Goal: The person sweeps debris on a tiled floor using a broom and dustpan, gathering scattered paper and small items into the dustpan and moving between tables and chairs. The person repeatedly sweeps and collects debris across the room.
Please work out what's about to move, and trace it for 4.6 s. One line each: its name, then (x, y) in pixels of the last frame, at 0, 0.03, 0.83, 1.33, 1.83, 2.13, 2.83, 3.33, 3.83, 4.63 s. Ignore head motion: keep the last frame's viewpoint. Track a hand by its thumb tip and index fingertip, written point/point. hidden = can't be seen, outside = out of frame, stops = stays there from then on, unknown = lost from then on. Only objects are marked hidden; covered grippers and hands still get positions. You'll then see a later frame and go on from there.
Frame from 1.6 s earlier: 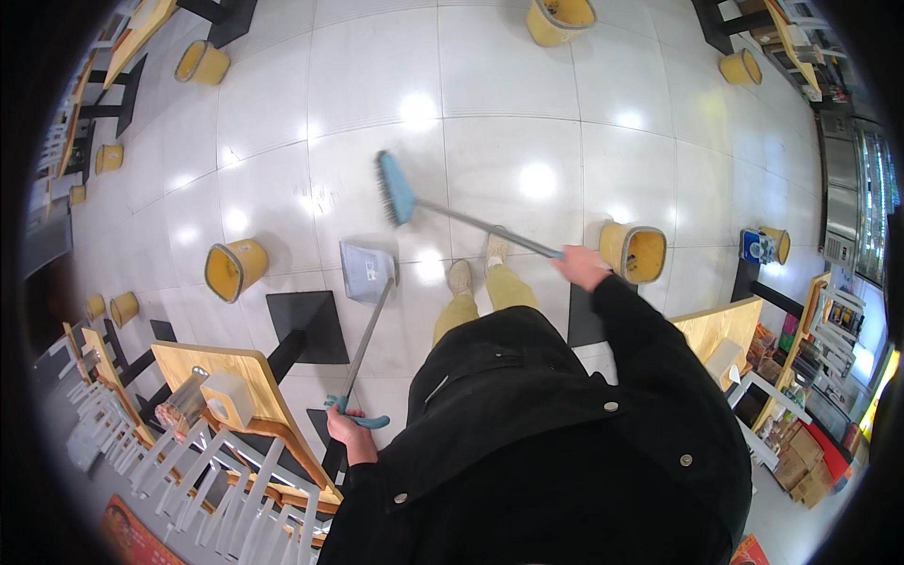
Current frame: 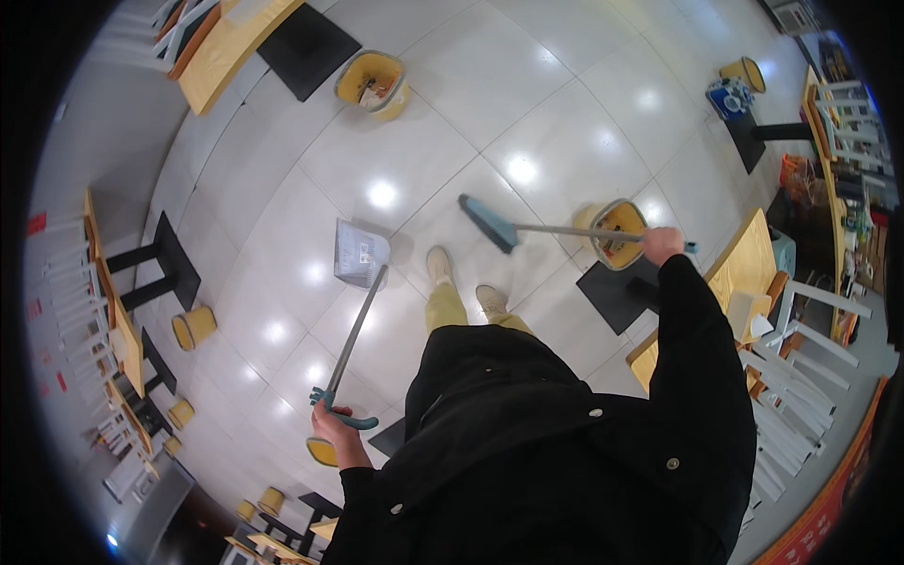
blue broom with metal handle: (548, 229) (556, 222) (545, 260) (559, 255) (568, 138) (586, 216) (648, 188) (665, 185) (628, 218) (661, 176)
gray long-handled dustpan: (364, 260) (365, 256) (386, 154) (395, 155) (407, 161) (429, 155) (524, 86) (540, 55) (539, 58) (539, 62)
yellow trash bin with gray rim: (614, 234) (614, 234) (614, 234) (614, 234) (614, 234) (614, 234) (614, 234) (614, 244) (601, 269) (603, 280)
left hand: (318, 402)/(326, 402) (315, 396)/(323, 396) (286, 228)/(287, 236) (290, 202)/(292, 209) (300, 202)/(303, 210) (317, 187)/(320, 196) (419, 62)/(419, 71) (456, 12)/(453, 18) (462, 4)/(459, 12) (461, 1)/(457, 10)
right hand: (638, 246)/(650, 245) (645, 241)/(656, 239) (540, 370)/(542, 373) (527, 261)/(526, 266) (530, 175)/(533, 183) (545, 297)/(547, 303) (607, 230)/(604, 235) (630, 198)/(626, 201) (596, 234)/(591, 239) (641, 154)/(638, 156)

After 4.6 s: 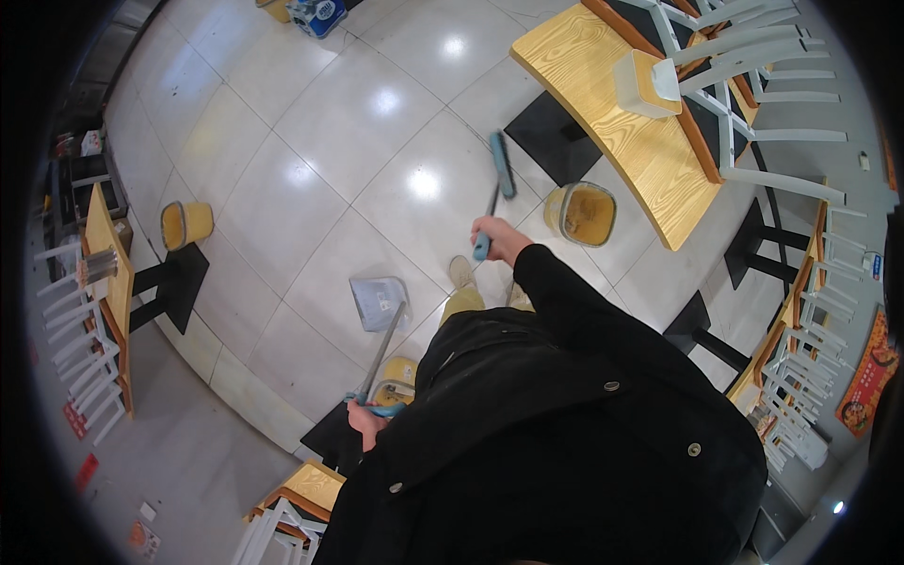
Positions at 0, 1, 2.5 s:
blue broom with metal handle: (494, 198) (445, 191) (462, 261)
gray long-handled dustpan: (381, 308) (373, 305) (397, 335)
left hand: (352, 399)/(362, 399) (355, 400)/(365, 400) (379, 410)/(390, 411)
right hand: (475, 225)/(477, 229) (478, 255)/(484, 260) (507, 294)/(512, 296)

